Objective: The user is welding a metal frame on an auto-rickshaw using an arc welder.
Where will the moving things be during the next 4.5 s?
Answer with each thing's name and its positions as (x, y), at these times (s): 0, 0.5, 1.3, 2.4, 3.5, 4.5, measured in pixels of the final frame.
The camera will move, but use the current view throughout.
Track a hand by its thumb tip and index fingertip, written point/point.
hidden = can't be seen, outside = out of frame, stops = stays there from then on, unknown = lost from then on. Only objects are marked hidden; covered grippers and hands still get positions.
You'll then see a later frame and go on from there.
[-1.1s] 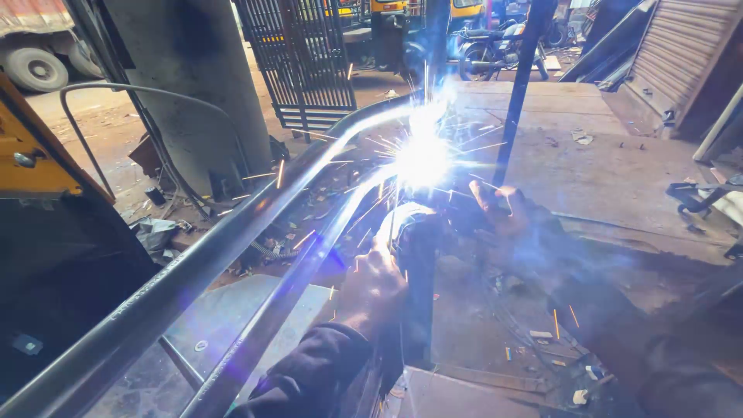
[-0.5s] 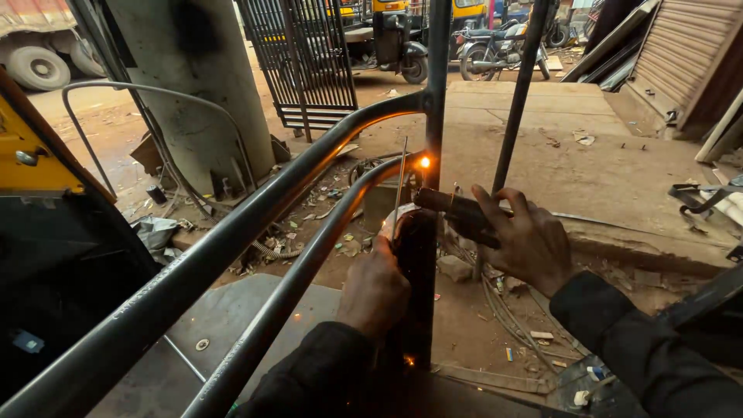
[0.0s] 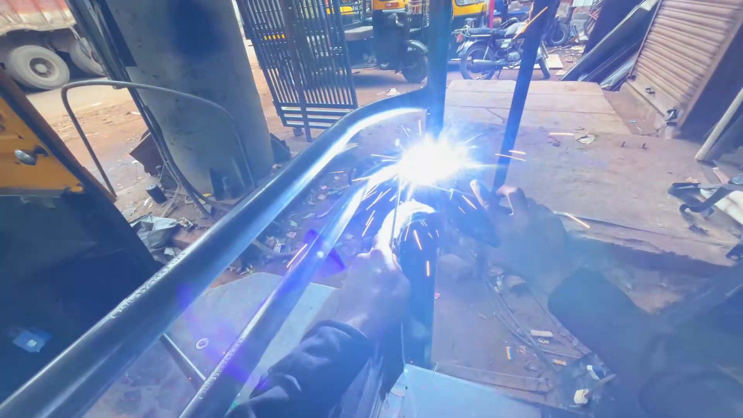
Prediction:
black electrode holder: (460, 209) (459, 209) (457, 208) (462, 210) (489, 238) (584, 246)
thin welding rod: (396, 207) (400, 186) (397, 202) (395, 214) (395, 190) (423, 209)
left hand: (394, 262)/(386, 251) (393, 275)/(389, 265) (396, 265)/(386, 249) (393, 266)/(389, 259) (386, 263)/(382, 255) (392, 267)/(392, 277)
right hand: (478, 242)/(478, 189) (482, 241)/(476, 186) (465, 243)/(475, 185) (472, 238)/(474, 183) (508, 240)/(516, 210) (536, 279)/(588, 238)

